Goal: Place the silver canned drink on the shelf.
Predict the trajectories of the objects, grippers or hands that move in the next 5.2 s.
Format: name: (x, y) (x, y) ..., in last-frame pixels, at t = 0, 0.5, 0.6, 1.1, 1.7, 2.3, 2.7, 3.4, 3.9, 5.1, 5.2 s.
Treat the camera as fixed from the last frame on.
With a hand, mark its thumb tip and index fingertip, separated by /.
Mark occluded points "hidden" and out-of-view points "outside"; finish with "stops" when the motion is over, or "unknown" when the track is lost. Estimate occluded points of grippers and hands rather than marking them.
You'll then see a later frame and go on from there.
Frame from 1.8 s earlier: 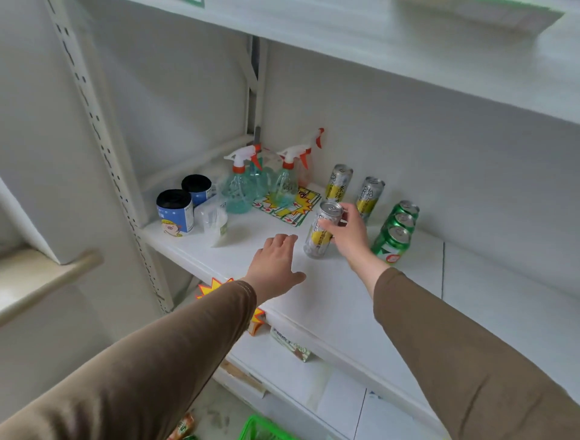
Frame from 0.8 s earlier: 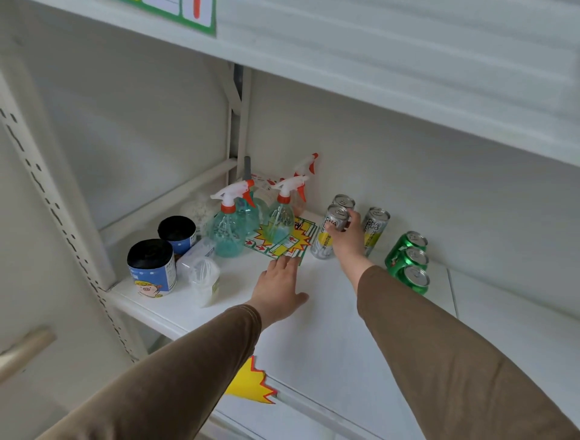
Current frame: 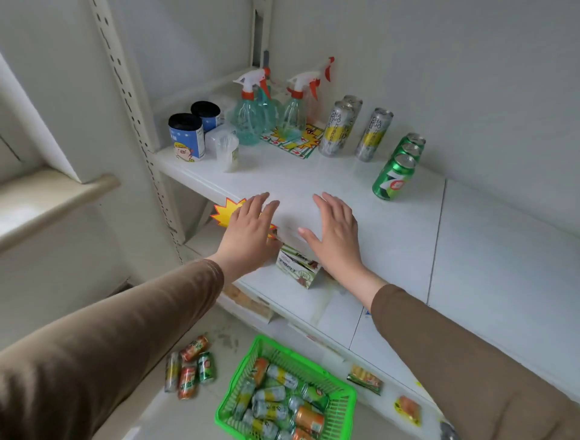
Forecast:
silver can with yellow band: (269, 410) (269, 410) (269, 410) (269, 410) (269, 410) (271, 400) (283, 362) (328, 195) (320, 155) (326, 137) (326, 137)
left hand: (280, 240)/(275, 203) (245, 380)/(241, 332) (242, 403)/(239, 356) (253, 439)/(252, 401) (258, 416)/(258, 388) (257, 417)/(253, 388) (271, 394)/(263, 349) (304, 244)/(287, 186) (296, 195)/(287, 155) (296, 187)/(294, 151) (296, 194)/(292, 158)
right hand: (302, 227)/(316, 197) (275, 367)/(280, 334) (279, 385)/(285, 354) (287, 424)/(291, 403) (268, 421)/(271, 399) (264, 413)/(276, 398) (274, 368)/(290, 352) (308, 196)/(331, 186) (308, 163)/(328, 151) (314, 163)/(337, 150) (315, 172)/(334, 156)

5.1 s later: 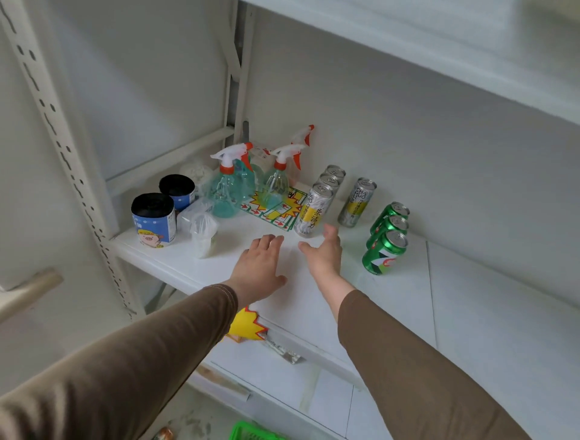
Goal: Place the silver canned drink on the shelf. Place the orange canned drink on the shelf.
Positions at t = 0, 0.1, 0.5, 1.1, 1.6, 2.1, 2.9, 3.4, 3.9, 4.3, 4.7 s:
orange soda can: outside outside outside outside outside outside outside (421, 380) (428, 281) (424, 250) (424, 240)
left hand: (286, 275)/(281, 233) (286, 285)/(280, 242) (295, 397)/(282, 342) outside outside outside outside (393, 424)/(374, 352) (415, 326)/(405, 285) (423, 306)/(418, 270) (420, 302)/(416, 268)
right hand: (302, 242)/(325, 226) (306, 255)/(324, 235) (325, 375)/(329, 334) outside outside outside outside (397, 376)/(412, 355) (409, 281)/(426, 270) (412, 250)/(428, 242) (412, 242)/(426, 235)

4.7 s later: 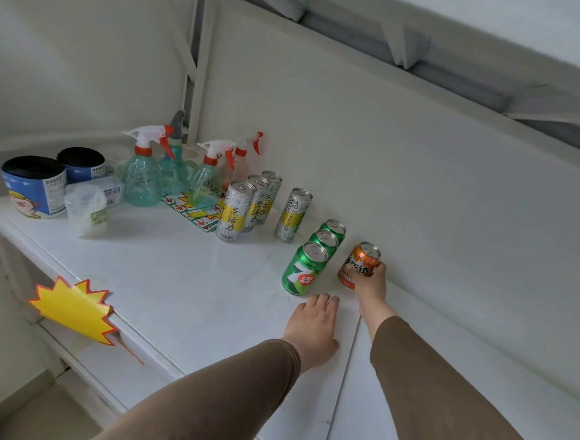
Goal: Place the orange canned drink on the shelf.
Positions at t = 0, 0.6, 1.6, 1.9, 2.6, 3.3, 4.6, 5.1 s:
orange soda can: outside outside outside outside outside outside (349, 286) (353, 286)
left hand: (335, 333)/(338, 291) (277, 379)/(281, 322) outside outside outside outside (303, 354)/(310, 301) (297, 346)/(304, 296)
right hand: (347, 266)/(366, 261) (299, 354)/(330, 316) outside outside outside outside (331, 297)/(360, 287) (329, 294)/(363, 292)

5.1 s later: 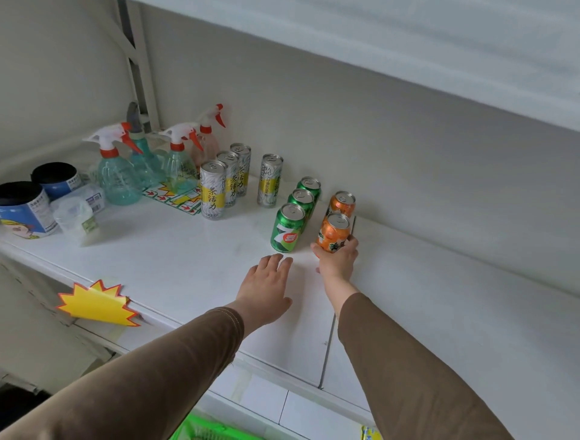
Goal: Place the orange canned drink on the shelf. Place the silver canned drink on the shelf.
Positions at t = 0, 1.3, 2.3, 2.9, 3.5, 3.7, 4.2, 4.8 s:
silver can with yellow band: outside outside outside outside outside outside (120, 438) (173, 256)
left hand: (291, 293)/(290, 252) (240, 353)/(232, 300) outside outside outside outside outside/(81, 411) (144, 317)/(128, 257)
right hand: (313, 245)/(345, 237) (275, 332)/(296, 291) outside outside outside outside outside/(139, 408) (165, 264)/(188, 244)

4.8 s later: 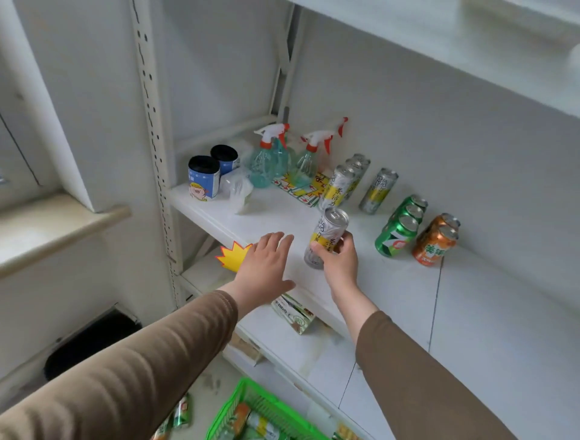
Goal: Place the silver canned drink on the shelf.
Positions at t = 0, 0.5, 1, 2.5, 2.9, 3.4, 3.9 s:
silver can with yellow band: (325, 239) (322, 199) (324, 195) hidden hidden hidden hidden
silver can with yellow band: outside outside outside outside outside (224, 438) outside
left hand: (295, 280)/(290, 231) (300, 243)/(300, 204) (299, 235)/(300, 199) outside/(233, 408) outside/(227, 439) outside/(224, 436) outside/(219, 439)
right hand: (311, 243)/(328, 232) (308, 205)/(327, 203) (312, 202)/(329, 202) (274, 438)/(273, 411) outside (227, 439)/(230, 424) outside

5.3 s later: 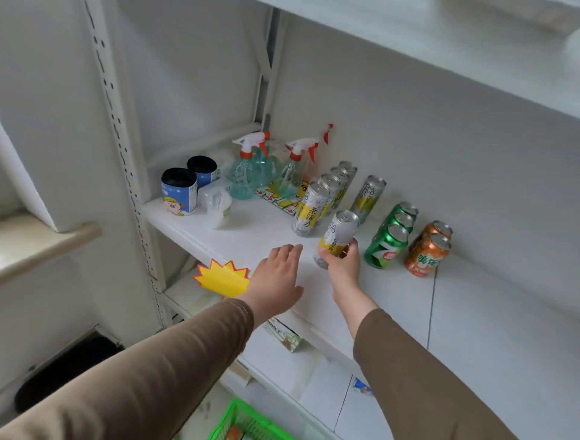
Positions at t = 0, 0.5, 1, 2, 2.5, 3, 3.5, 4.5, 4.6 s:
silver can with yellow band: (336, 239) (353, 210) (359, 204) (361, 231) stops
silver can with yellow band: outside outside outside outside outside outside outside (282, 428) (292, 399)
left hand: (303, 283)/(298, 240) (318, 266)/(322, 231) (327, 260)/(331, 226) (256, 375)/(252, 320) outside outside outside outside/(237, 398) outside/(238, 367)
right hand: (320, 248)/(339, 234) (340, 222)/(356, 222) (348, 218)/(362, 215) (277, 357)/(289, 318) outside outside outside (285, 431)/(303, 405) (305, 399)/(323, 385)

